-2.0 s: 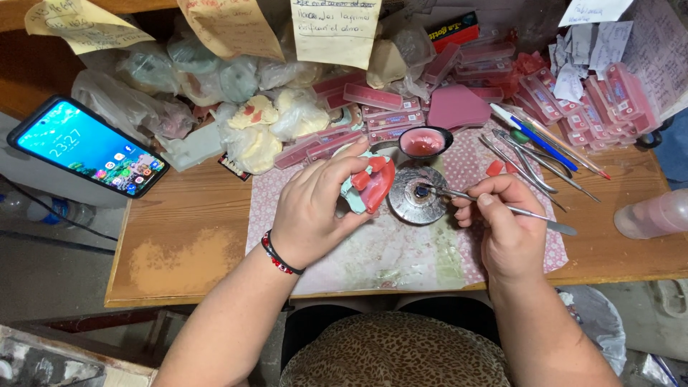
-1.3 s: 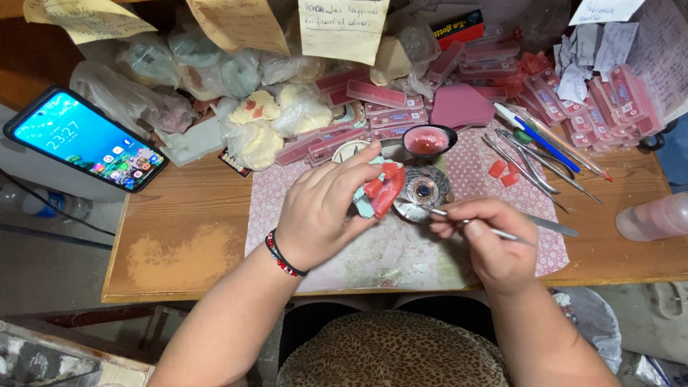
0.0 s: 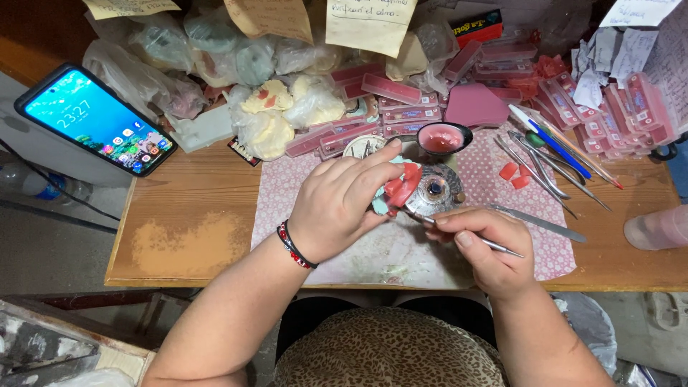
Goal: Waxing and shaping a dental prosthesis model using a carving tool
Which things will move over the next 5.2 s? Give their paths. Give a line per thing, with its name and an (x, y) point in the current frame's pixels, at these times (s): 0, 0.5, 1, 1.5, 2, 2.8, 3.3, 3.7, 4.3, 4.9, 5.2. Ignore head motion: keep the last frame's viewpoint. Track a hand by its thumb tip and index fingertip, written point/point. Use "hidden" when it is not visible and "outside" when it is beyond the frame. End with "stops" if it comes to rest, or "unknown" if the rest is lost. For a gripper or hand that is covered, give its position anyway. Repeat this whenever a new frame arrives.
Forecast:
teal dental cast with red wax rim: (397, 186) (399, 187) (397, 188) (397, 187) (396, 186) (398, 196) (398, 191) (392, 184) (384, 177) (356, 195) (366, 215)
round-handled metal wax spatula: (462, 231) (465, 232) (461, 234) (469, 234) (460, 236) (477, 212) (463, 229) (502, 224) (518, 175) (509, 197) (505, 198)
left hand: (398, 200)/(400, 167) (395, 203)/(403, 168) (402, 206)/(399, 169) (395, 209)/(396, 168) (397, 209)/(395, 168) (395, 223)/(400, 174) (406, 222)/(396, 169) (404, 217)/(389, 161) (399, 208)/(379, 149) (375, 243)/(340, 175) (383, 258)/(351, 185)
right hand: (460, 235)/(443, 226) (461, 231)/(444, 223) (461, 234)/(445, 225) (464, 232)/(450, 223) (459, 238)/(443, 226) (477, 221)/(465, 208) (464, 235)/(449, 221) (493, 230)/(476, 212) (511, 176)/(508, 162) (515, 199)/(511, 191) (517, 210)/(513, 203)

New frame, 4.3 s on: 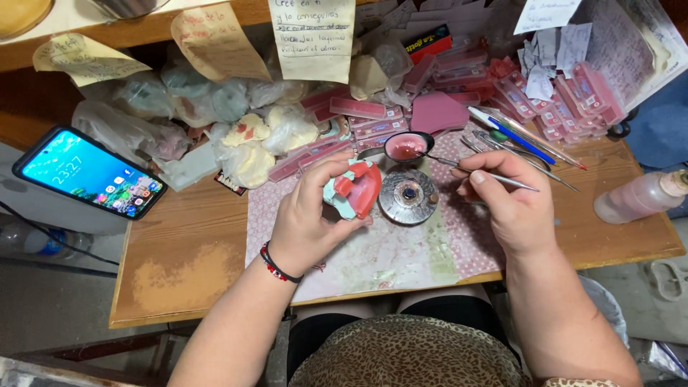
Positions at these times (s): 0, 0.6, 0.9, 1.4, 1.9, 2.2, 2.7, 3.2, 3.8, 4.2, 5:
teal dental cast with red wax rim: (354, 190) (331, 210) (344, 227) (337, 242) (326, 236) stops
round-handled metal wax spatula: (478, 172) (479, 193) stops
flat-handled metal scalpel: (483, 215) (483, 215) (483, 215) (502, 218) (475, 244) (377, 283) (330, 271) (314, 271) (315, 272) (319, 272) (320, 282)
left hand: (373, 217)/(345, 166) (355, 253)/(315, 194) (364, 265)/(327, 202) (364, 272)/(324, 223) (344, 263)/(311, 214) (345, 267)/(309, 213) (345, 273)/(312, 215) (343, 272)/(310, 215) (340, 273)/(308, 217) (340, 272)/(307, 218) (338, 266)/(303, 215)
right hand: (472, 174)/(468, 162) (485, 193)/(481, 187) (487, 204)/(483, 198) (534, 221)/(519, 211) (512, 246)/(494, 233) (417, 262)/(401, 248) (355, 266)/(374, 248) (352, 266)/(382, 253) (350, 264)/(380, 256) (353, 263)/(379, 258) (355, 262)/(380, 265)

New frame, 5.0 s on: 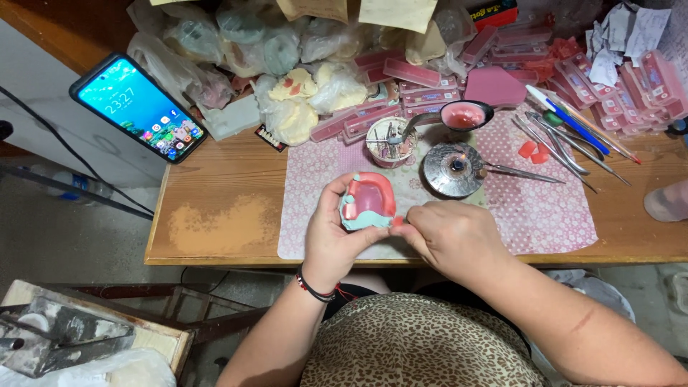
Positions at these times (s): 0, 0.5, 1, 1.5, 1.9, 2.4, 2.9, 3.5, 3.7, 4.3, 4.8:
teal dental cast with red wax rim: (368, 201) (365, 199) (368, 203) (375, 216) (378, 233) (357, 216) (350, 205) (352, 205) (353, 205) (350, 207) (348, 210)
flat-handled metal scalpel: (404, 220) (498, 108) (487, 110) (423, 220) (415, 213) (423, 200) (402, 219) (396, 215) (397, 215) (393, 216) (389, 214)
red wax offcut: (398, 223) (488, 109) (466, 118) (466, 118) (466, 118) (466, 118) hidden hidden hidden hidden hidden
left hand: (376, 230)/(345, 177) (386, 230)/(353, 178) (390, 231)/(354, 181) (391, 231)/(348, 191) (396, 274)/(363, 200) (381, 245)/(342, 185) (359, 218)/(317, 174) (364, 218)/(322, 171) (364, 220)/(324, 172) (363, 221)/(324, 175) (363, 223)/(323, 179)
right hand: (397, 227)/(420, 233) (500, 117)/(526, 128) (495, 106)/(542, 115) (387, 233)/(386, 229) (391, 221)/(402, 237) (423, 217)/(418, 200) (411, 228)/(410, 223) (404, 220)/(405, 221) (404, 220)/(405, 222) (399, 220)/(401, 225) (396, 221)/(399, 227)

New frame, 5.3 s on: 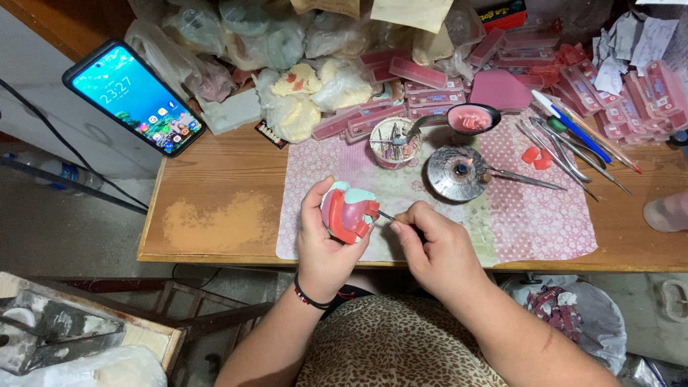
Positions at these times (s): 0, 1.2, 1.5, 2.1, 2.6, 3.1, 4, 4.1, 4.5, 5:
teal dental cast with red wax rim: (349, 213) (347, 214) (341, 213) (338, 209) (340, 208) (335, 203) (366, 216) (366, 218) (379, 215) (390, 214)
round-handled metal wax spatula: (525, 180) (525, 180) (525, 180) (525, 180) (525, 180) (525, 180) (518, 183) (516, 178) (542, 203) (530, 186)
flat-handled metal scalpel: (392, 219) (388, 216) (399, 207) (506, 117) (515, 110) (491, 224) (499, 213) stops
small red wax sliver: hidden hidden (385, 189) (492, 108) (478, 122) hidden hidden hidden hidden hidden
left hand: (365, 225)/(324, 180) (363, 227)/(320, 183) (356, 229)/(316, 182) (369, 227)/(327, 180) (365, 227)/(323, 178) (354, 229)/(320, 169) (371, 244)/(352, 184) (374, 247)/(356, 186) (382, 249)/(370, 180) (404, 247)/(382, 177)
right hand: (397, 224)/(400, 230) (395, 218)/(396, 223) (410, 210)/(404, 216) (513, 142)/(511, 114) (522, 119)/(519, 93) (496, 225)/(481, 216) (543, 197)/(532, 199) (550, 195)/(530, 187) (523, 201)/(530, 191) (538, 181)/(519, 178)

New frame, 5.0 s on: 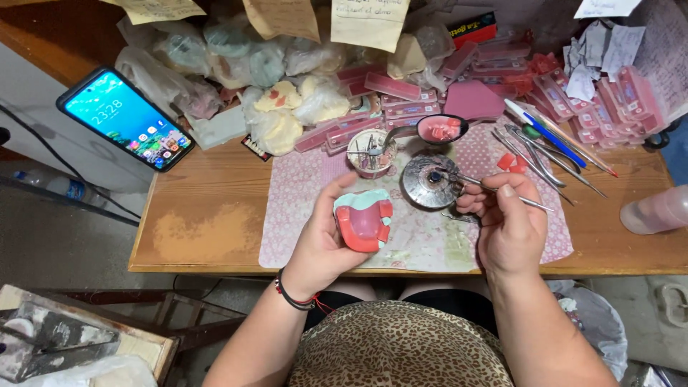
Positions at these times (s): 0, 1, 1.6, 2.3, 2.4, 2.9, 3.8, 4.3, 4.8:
teal dental cast with red wax rim: (362, 220) (374, 201) (380, 205) (382, 206) (380, 207) (385, 212) (391, 219) stops
round-handled metal wax spatula: (492, 190) (492, 178) (497, 139) (500, 146) (504, 153) (492, 168) (449, 191) (444, 194) (442, 195)
left hand: (377, 252)/(355, 186) (390, 229)/(362, 166) (395, 229)/(368, 171) (393, 229)/(368, 172) (393, 230)/(369, 174) (396, 235)/(372, 181) (406, 247)/(380, 186) (405, 251)/(380, 186) (404, 253)/(381, 188)
right hand: (504, 186)/(488, 183) (502, 189)/(487, 183) (502, 152)/(495, 146) (513, 159)/(497, 152) (514, 165)/(497, 161) (509, 179)/(495, 175) (475, 217)/(458, 208) (465, 222)/(449, 213) (468, 218)/(450, 210)

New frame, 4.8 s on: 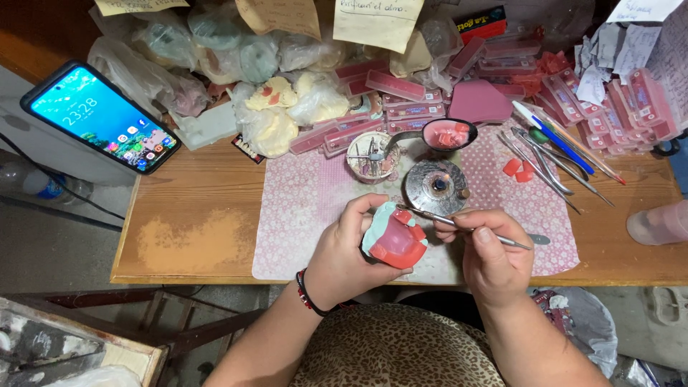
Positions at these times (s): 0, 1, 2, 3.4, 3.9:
teal dental cast with red wax rim: (394, 235) (395, 234) (395, 236) (384, 214) (385, 216)
round-handled metal wax spatula: (466, 228) (463, 240) (472, 232) (497, 201) (497, 202)
left hand: (409, 270)/(385, 199) (409, 269)/(385, 199) (412, 272)/(386, 199) (390, 245)/(368, 179) (390, 244)/(368, 176)
right hand: (478, 234)/(458, 223) (480, 245)/(461, 234) (482, 238)/(462, 226) (509, 200)/(499, 195) (509, 201)/(500, 195)

